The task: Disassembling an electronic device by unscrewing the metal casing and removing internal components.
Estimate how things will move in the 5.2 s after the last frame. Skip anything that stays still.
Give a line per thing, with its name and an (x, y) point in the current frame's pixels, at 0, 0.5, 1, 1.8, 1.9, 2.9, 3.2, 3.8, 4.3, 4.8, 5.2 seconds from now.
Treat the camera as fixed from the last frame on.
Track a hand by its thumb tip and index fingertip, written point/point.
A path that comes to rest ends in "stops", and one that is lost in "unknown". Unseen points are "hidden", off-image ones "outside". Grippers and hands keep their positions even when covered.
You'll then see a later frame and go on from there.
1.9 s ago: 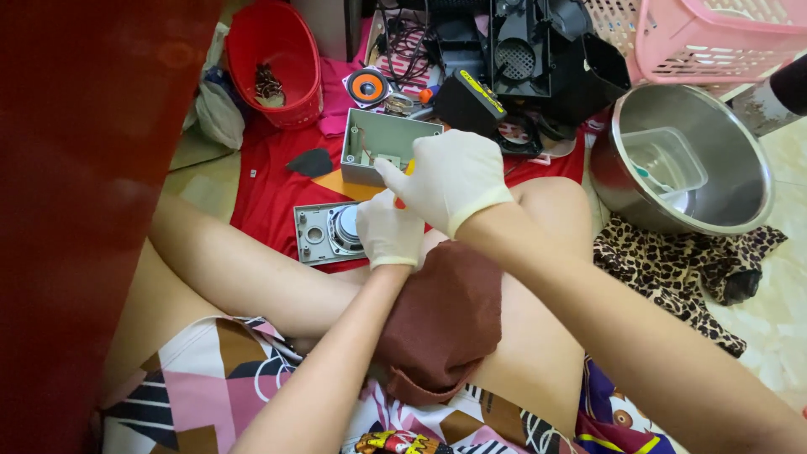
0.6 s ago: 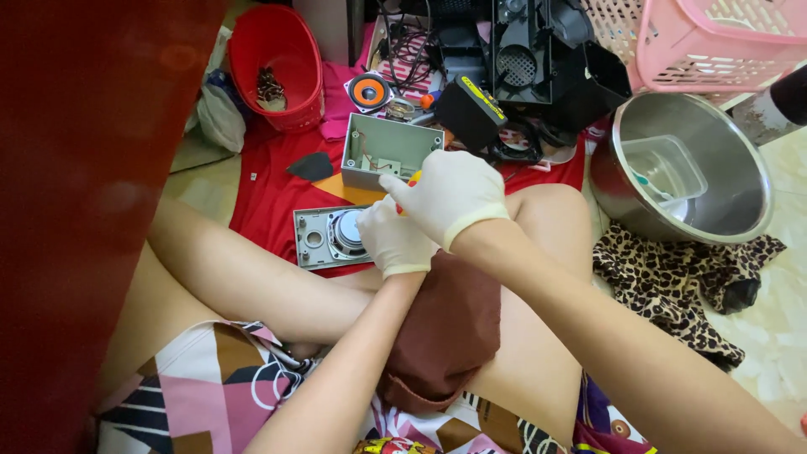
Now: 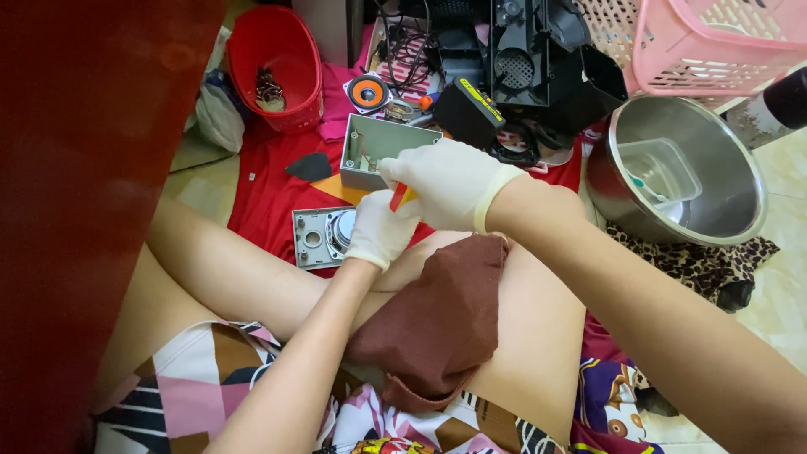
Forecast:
right hand: (400, 212)/(389, 185) (392, 184)/(428, 177) (387, 175)/(420, 153) (409, 200)/(417, 172) (404, 201)/(415, 170) (398, 191)/(430, 176) (392, 185)/(421, 169) (399, 191)/(419, 174) (387, 203)/(404, 173) (388, 177)/(421, 166) (390, 179)/(421, 168)

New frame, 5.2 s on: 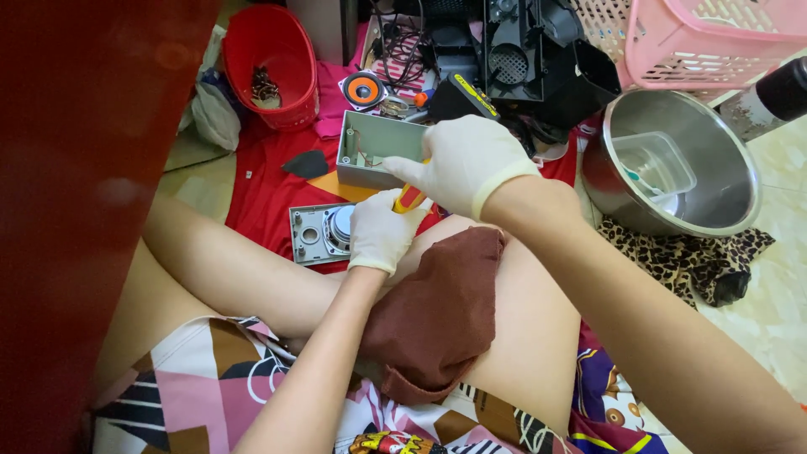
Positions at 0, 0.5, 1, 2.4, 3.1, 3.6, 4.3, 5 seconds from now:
right hand: (392, 173)/(422, 162) (397, 186)/(417, 161) (393, 187)/(411, 161) (390, 178)/(424, 169) (391, 185)/(421, 169) (392, 193)/(410, 167) stops

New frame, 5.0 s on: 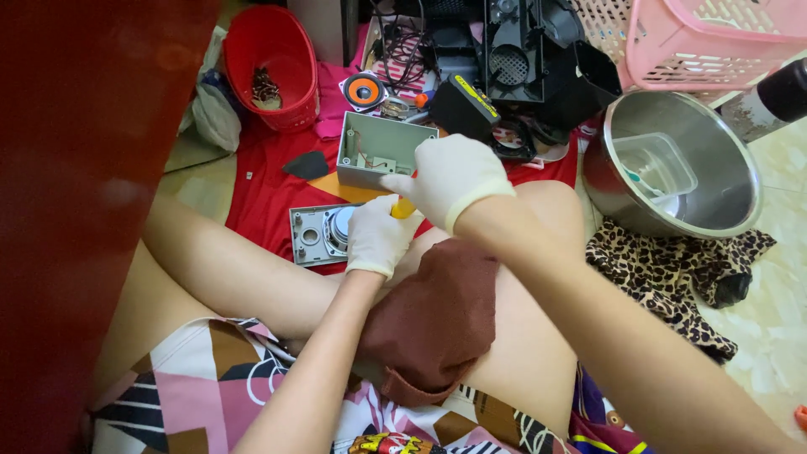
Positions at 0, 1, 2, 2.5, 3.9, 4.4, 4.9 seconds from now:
yellow and red screwdriver: (402, 208) (402, 208) (400, 206) (403, 209) (310, 193) (308, 196) (303, 199)
gray panel with speaker driver: (335, 235) (335, 234) (333, 237) (336, 236) (342, 221) (327, 220) (326, 223)
left hand: (417, 216)/(409, 209) (419, 219)/(410, 211) (417, 212)/(411, 206) (416, 211)/(410, 211) (333, 183)/(335, 207) (331, 187)/(335, 209) (327, 190)/(331, 213)
right hand: (392, 195)/(425, 176) (390, 191)/(411, 182) (395, 186)/(414, 171) (400, 207)/(408, 168) (386, 226)/(387, 231) (370, 256)/(386, 244) (368, 261)/(381, 243)

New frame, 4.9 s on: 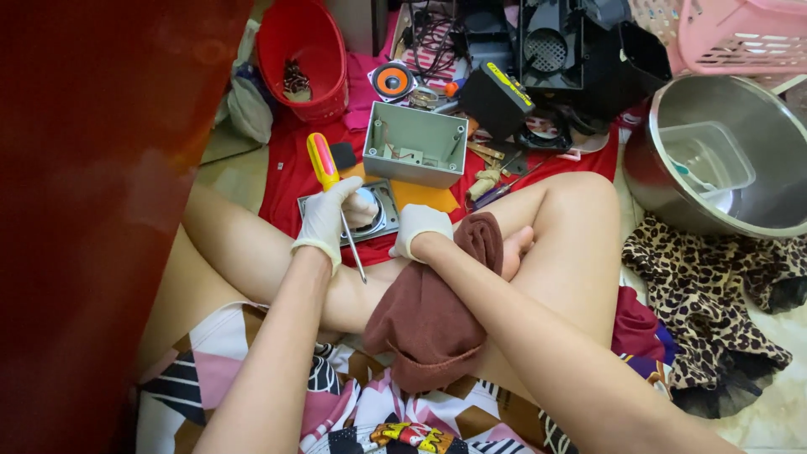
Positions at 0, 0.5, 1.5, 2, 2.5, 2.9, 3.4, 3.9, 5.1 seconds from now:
yellow and red screwdriver: (332, 189) (334, 192) (326, 187) (330, 184) (393, 227) (439, 203) (432, 193) (422, 177) (443, 184)
left hand: (355, 181)/(359, 203) (357, 183)/(361, 202) (348, 178)/(358, 193) (354, 178)/(358, 193) (426, 236)/(423, 248) (381, 171)/(400, 189) (397, 208)/(381, 180) (383, 210)/(366, 189) (382, 217)/(369, 195)
right hand: (395, 252)/(409, 233) (398, 246)/(408, 233) (360, 117)/(355, 114) (374, 138)/(372, 140) (408, 172)/(419, 218) (478, 141)/(449, 170) (482, 147)/(447, 168) (478, 145)/(454, 161) (474, 166)/(487, 175)

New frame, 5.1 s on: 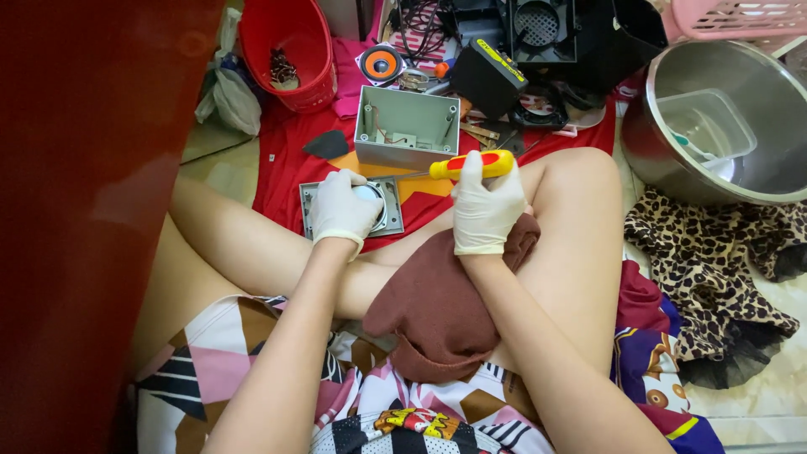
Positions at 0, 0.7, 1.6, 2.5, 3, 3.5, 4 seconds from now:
yellow and red screwdriver: (436, 170) (429, 172) (385, 144) (390, 136) (375, 139) (378, 140) (392, 138)
right hand: (467, 149)/(480, 158) (451, 152)/(473, 154) (379, 125)/(406, 113) (375, 91)/(400, 84) (366, 119)/(369, 101) (354, 83)/(384, 75) (377, 95)/(392, 87)

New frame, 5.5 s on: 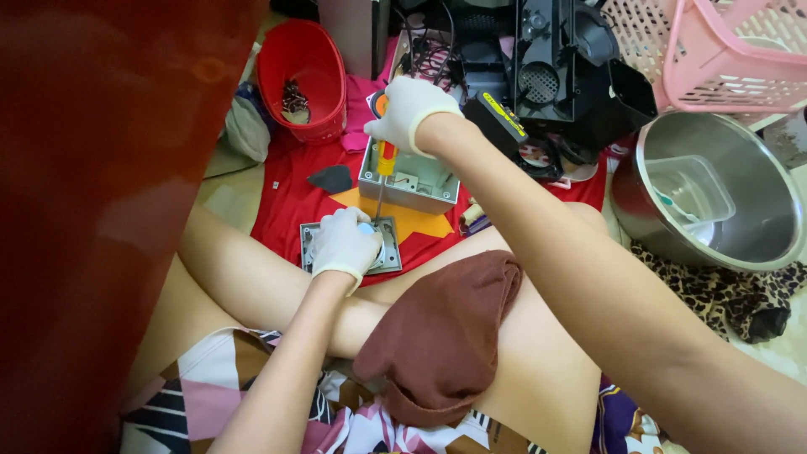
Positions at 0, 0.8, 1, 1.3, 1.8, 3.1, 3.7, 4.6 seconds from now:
yellow and red screwdriver: (385, 168) (387, 173) (381, 175) (373, 180) (378, 168) (379, 158) (388, 124) (384, 138)
left hand: (374, 237)/(366, 226) (373, 237)/(367, 226) (382, 236)/(369, 225) (385, 238)/(373, 227) (404, 175)/(384, 131) (407, 163)/(387, 141) (419, 162)/(408, 138) (409, 159)/(393, 140)
right hand: (375, 130)/(401, 120) (377, 148)/(398, 129) (367, 153)/(379, 137) (352, 176)/(361, 154) (348, 136)/(370, 126) (363, 143)/(376, 138) (358, 132)/(386, 127) (362, 139)/(373, 134)

